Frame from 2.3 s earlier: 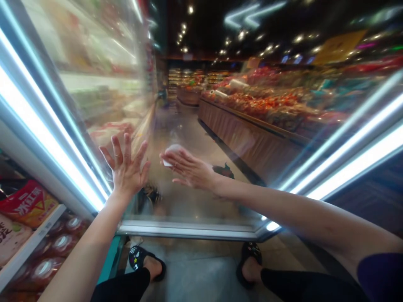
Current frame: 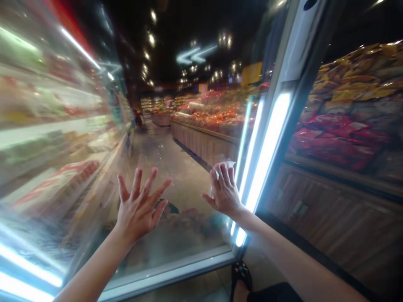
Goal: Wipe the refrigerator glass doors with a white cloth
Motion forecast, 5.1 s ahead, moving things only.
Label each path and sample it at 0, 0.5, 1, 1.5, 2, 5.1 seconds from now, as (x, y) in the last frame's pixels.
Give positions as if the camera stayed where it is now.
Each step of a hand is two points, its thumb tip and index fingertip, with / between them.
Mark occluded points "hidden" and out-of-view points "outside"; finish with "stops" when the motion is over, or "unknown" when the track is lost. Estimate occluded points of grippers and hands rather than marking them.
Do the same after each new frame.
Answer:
white cloth: (225, 169) (239, 151) (200, 143) (157, 198) (128, 247) (165, 86)
left hand: (164, 196)/(170, 177) (162, 192)/(168, 174) (131, 206)/(129, 186) (120, 235)/(108, 221) (97, 249)/(87, 231) unknown
right hand: (200, 182)/(214, 160) (209, 172)/(229, 148) (173, 180)/(187, 150) (148, 233)/(140, 212) (137, 257)/(121, 251) (159, 131)/(143, 78)

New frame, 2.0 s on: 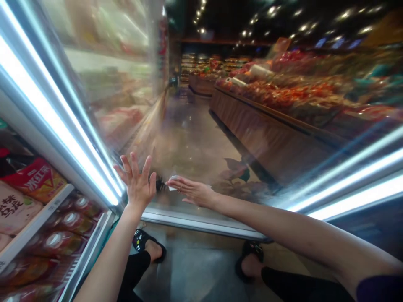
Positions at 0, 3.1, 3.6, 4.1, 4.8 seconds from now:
white cloth: (174, 183) outside hidden hidden hidden
right hand: (180, 193)/(167, 183) (313, 38)/outside unknown

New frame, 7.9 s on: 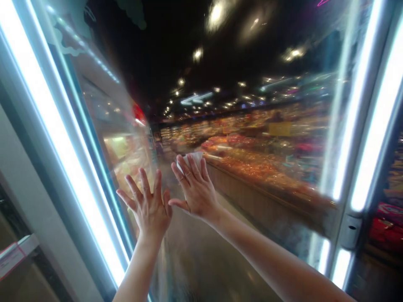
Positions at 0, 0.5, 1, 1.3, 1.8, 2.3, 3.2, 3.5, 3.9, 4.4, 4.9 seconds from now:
white cloth: (193, 162) (207, 155) (221, 149) (248, 140) (260, 146) (331, 128) (349, 133) (327, 134) (299, 131) (223, 162) (205, 158)
left hand: (165, 189)/(158, 167) (183, 183)/(179, 162) (199, 171)/(200, 151) (205, 173)/(206, 152) (219, 183)/(229, 158) (248, 170)/(262, 146) (270, 168)/(285, 144) (268, 170)/(282, 147) (237, 174)/(247, 149) (186, 190)/(182, 168) (161, 197)/(155, 176)

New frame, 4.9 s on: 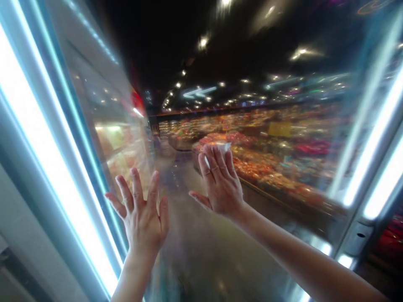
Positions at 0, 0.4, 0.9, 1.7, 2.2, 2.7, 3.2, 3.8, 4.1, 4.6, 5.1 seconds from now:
white cloth: (218, 154) (194, 197) (257, 187) (307, 192) (315, 193) (349, 190) (312, 191) (238, 206) (212, 208) (210, 185) (260, 131)
left hand: (161, 196)/(157, 172) (163, 216)/(169, 198) (195, 220)/(209, 204) (245, 228)/(261, 211) (275, 225)/(299, 206) (273, 221)/(299, 202) (241, 223)/(258, 203) (181, 237)/(181, 219) (168, 240)/(165, 222) (166, 229)/(164, 211) (204, 185)/(216, 159)
right hand: (183, 198)/(195, 160) (180, 224)/(183, 193) (217, 217)/(236, 190) (271, 217)/(290, 193) (292, 217)/(302, 191) (316, 205)/(339, 186) (280, 209)/(295, 188) (213, 224)/(222, 202) (190, 228)/(194, 206) (186, 215)/(186, 186) (222, 181)/(236, 141)

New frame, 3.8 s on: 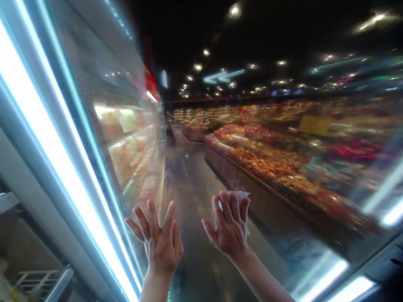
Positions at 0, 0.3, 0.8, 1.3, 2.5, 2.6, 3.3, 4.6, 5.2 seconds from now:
white cloth: (237, 202) (206, 199) (208, 175) (280, 117) outside outside hidden (123, 11) outside
left hand: (173, 222)/(172, 205) (159, 222)/(156, 204) (159, 211)/(153, 194) (201, 175)/(214, 145) outside outside (248, 16)/outside (96, 70)/outside (171, 90)/(174, 4)
right hand: (207, 215)/(219, 195) (182, 214)/(186, 194) (179, 201)/(181, 173) (222, 173)/(244, 127) outside outside outside (140, 106)/(98, 33) (213, 107)/(203, 23)

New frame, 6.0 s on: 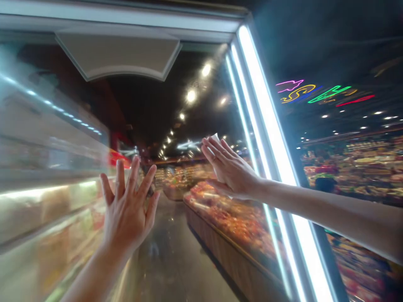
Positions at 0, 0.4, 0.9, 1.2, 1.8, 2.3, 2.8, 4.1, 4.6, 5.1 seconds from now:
white cloth: (213, 142) (213, 154) (167, 173) (138, 174) (94, 191) (83, 207) (153, 227) (261, 217) (213, 236) (117, 264)
left hand: (153, 194)/(156, 166) (160, 192)/(163, 166) (125, 214)/(127, 186) (89, 226)/(88, 196) (45, 254)/(38, 224) (25, 267)/(10, 238) (83, 283)/(62, 254) (191, 269)/(193, 237) (129, 294)/(126, 260) outside/(27, 283)
right hand: (202, 188)/(201, 149) (206, 196)/(204, 158) (157, 218)/(152, 171) (115, 227)/(113, 178) (44, 259)/(71, 198) (8, 294)/(49, 219) outside/(125, 237) (233, 259)/(245, 219) (183, 291)/(192, 241) outside/(90, 271)

